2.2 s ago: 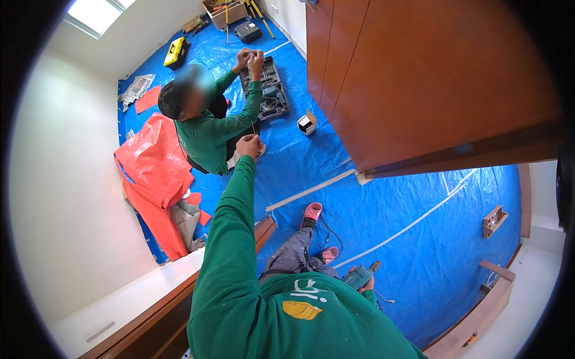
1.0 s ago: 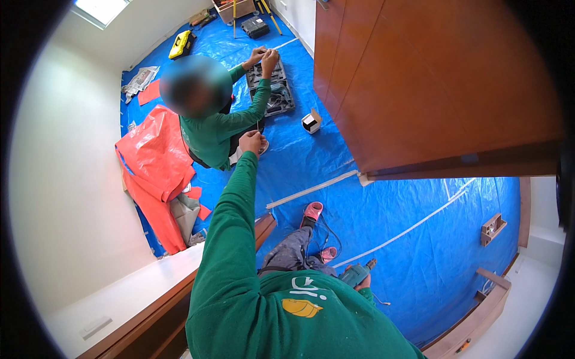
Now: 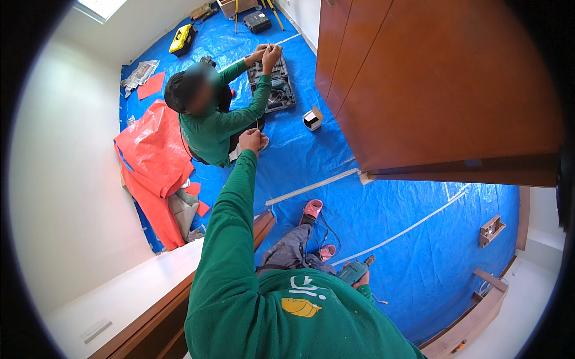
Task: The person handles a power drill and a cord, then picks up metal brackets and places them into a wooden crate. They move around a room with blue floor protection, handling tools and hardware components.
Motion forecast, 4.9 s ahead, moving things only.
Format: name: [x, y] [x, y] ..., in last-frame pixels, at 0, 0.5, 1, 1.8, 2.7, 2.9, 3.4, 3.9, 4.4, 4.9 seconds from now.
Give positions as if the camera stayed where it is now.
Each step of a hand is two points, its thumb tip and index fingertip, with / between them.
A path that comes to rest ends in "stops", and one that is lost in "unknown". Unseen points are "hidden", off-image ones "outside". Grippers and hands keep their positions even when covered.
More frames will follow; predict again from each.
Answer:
teal power drill: [354, 272] [353, 272] [350, 274] [351, 276] [349, 269] [349, 269] [344, 269] [341, 268] [336, 263] [337, 262]
thin metal drill bit: [257, 123] [257, 124] [269, 136] [265, 134] [250, 130] [250, 139] [253, 140] [265, 151] [259, 123] [260, 128]
left hand: [259, 130]/[259, 128] [257, 131]/[259, 129] [252, 139]/[256, 137] [264, 141]/[265, 141] [252, 139]/[251, 136] [254, 147]/[252, 144] [260, 149]/[256, 146] [268, 158]/[267, 155] [262, 130]/[258, 127] [261, 134]/[260, 132]
right hand: [361, 262]/[351, 263] [361, 263]/[351, 263] [354, 264]/[348, 263] [359, 264]/[350, 266] [353, 254]/[347, 259] [353, 253]/[344, 258] [349, 253]/[342, 256] [347, 252]/[338, 257] [343, 248]/[335, 252] [342, 249]/[334, 253]

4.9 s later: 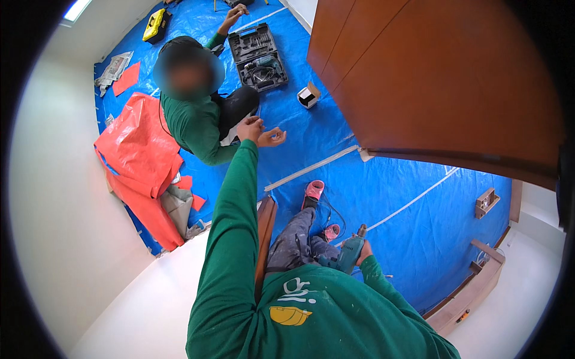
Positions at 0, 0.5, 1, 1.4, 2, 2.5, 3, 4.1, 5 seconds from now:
teal power drill: [352, 250] [349, 253] [345, 241] [346, 238] [364, 256] [359, 286] [354, 301] [376, 314] [397, 333]
black and white power cord: [336, 212] [336, 212] [336, 212] [321, 229] [346, 237] [330, 248] [313, 260] [345, 251] [347, 254]
left hand: [260, 119]/[259, 117] [256, 131]/[254, 127] [339, 241]/[340, 223] [343, 251]/[346, 238] [359, 270]/[364, 252] [350, 301]/[362, 279] [348, 315]/[358, 293] [366, 328]/[383, 304] [386, 348]/[405, 318]
right hand: [356, 235]/[349, 240] [354, 237]/[347, 241] [353, 231]/[348, 230] [357, 240]/[349, 240] [368, 280]/[363, 279] [351, 305]/[349, 300] [338, 317]/[337, 313] [371, 311]/[375, 310] [371, 328]/[379, 319]

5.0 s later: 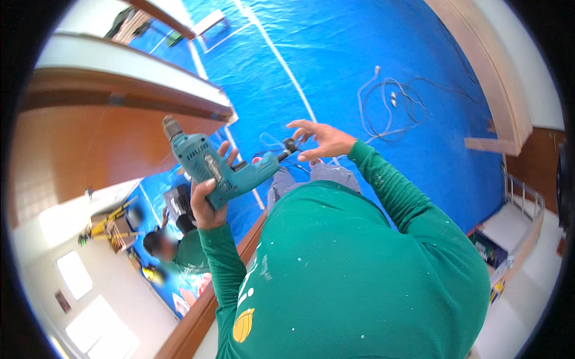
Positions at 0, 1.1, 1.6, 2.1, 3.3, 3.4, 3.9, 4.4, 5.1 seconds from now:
teal power drill: [205, 164] [259, 162] [232, 162] [176, 209] [281, 153] [269, 160] [172, 180] [188, 144] [242, 143]
black and white power cord: [294, 144] [202, 156] [194, 124] [172, 144] [266, 120] [252, 113] [192, 147] [158, 145] [233, 116]
left hand: [211, 183]/[208, 145] [244, 160]/[254, 153] [193, 161]/[224, 173] [68, 237]/[81, 242] [250, 136]/[262, 151] [207, 146]/[219, 162] [113, 191]/[122, 192] [171, 146]/[184, 150] [206, 137]/[220, 148]
right hand: [297, 151]/[290, 137] [168, 185]/[178, 164] [170, 107]/[183, 88] [347, 109]/[350, 109] [261, 96]/[270, 85] [281, 69]/[287, 71] [371, 124]/[373, 125] [202, 150]/[203, 149] [260, 82]/[269, 82]

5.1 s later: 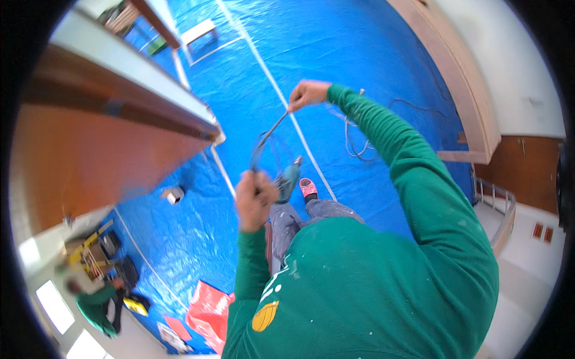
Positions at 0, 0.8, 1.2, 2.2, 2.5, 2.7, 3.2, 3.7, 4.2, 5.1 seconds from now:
teal power drill: [287, 181] [178, 206] [290, 177] [184, 204] [186, 195] [224, 183] [311, 167] [316, 181] [221, 184] [282, 187]
black and white power cord: [268, 148] [157, 188] [250, 176] [188, 206] [192, 184] [180, 169] [311, 149] [309, 155] [187, 193] [249, 164]
left hand: [242, 172]/[259, 186] [129, 199]/[147, 200] [230, 159]/[249, 163] [112, 215]/[122, 222] [126, 198]/[134, 211] [142, 181]/[157, 185] [297, 146]/[305, 158] [295, 153]/[300, 175] [114, 195]/[122, 210] [206, 163]/[225, 168]
right hand: [287, 111]/[292, 110] [329, 231]/[322, 233] [247, 169]/[248, 171] [412, 183]/[421, 185] [434, 164]/[434, 166] [364, 204]/[364, 199] [327, 133]/[324, 130] [319, 104]/[325, 102] [386, 181]/[393, 184] [354, 222]/[359, 217]

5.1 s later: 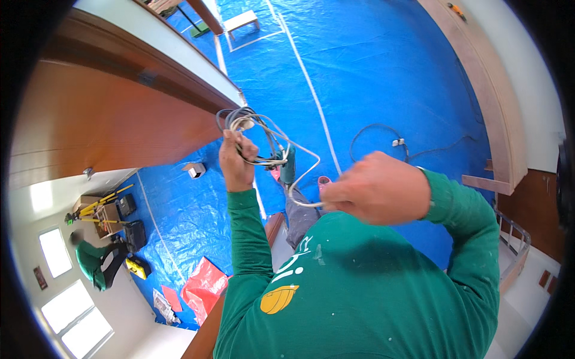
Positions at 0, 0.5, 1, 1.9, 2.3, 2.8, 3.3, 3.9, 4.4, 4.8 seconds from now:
teal power drill: [287, 168] [308, 151] [252, 186] [182, 206] [188, 166] [164, 163] [159, 215] [128, 251] [132, 276] [126, 261]
black and white power cord: [256, 136] [302, 148] [202, 154] [147, 193] [153, 171] [146, 171] [139, 215] [148, 252] [144, 274] [128, 267]
left hand: [222, 132]/[238, 140] [282, 137]/[292, 155] [140, 161]/[147, 172] [142, 194]/[153, 194] [167, 171]/[176, 166] [156, 176]/[162, 178] [150, 219]/[161, 220] [133, 284]/[135, 278] [127, 290]/[129, 284] [118, 274]/[122, 271]
right hand: [339, 207]/[346, 205] [297, 112]/[312, 106] [368, 140]/[372, 146] [279, 182]/[278, 181] [136, 174]/[136, 174] [104, 135]/[109, 129] [94, 181]/[96, 172] [154, 209]/[160, 206] [154, 199]/[158, 194] [143, 227]/[142, 223]

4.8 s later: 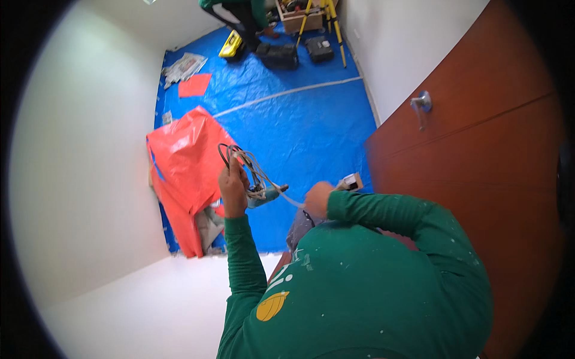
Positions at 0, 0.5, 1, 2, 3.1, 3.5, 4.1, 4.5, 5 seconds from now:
teal power drill: [264, 196] [267, 130] [271, 77] [298, 58] [289, 66] [297, 78] [299, 73] stops
black and white power cord: [249, 172] [287, 110] [287, 85] [310, 76] [316, 70] [335, 85] [334, 77] [324, 81] [338, 79]
left hand: [233, 156]/[241, 171] [276, 92]/[286, 100] [288, 65]/[292, 76] [303, 56]/[308, 66] [338, 77]/[335, 78] [336, 81]/[333, 83] [335, 83]/[333, 84] unknown
right hand: [314, 211]/[320, 209] [284, 104]/[285, 98] [287, 74]/[289, 71] [306, 66]/[309, 70] [311, 59]/[316, 61] [335, 72]/[337, 75] [334, 65]/[336, 69] [326, 68]/[328, 70] [347, 78]/[354, 74]

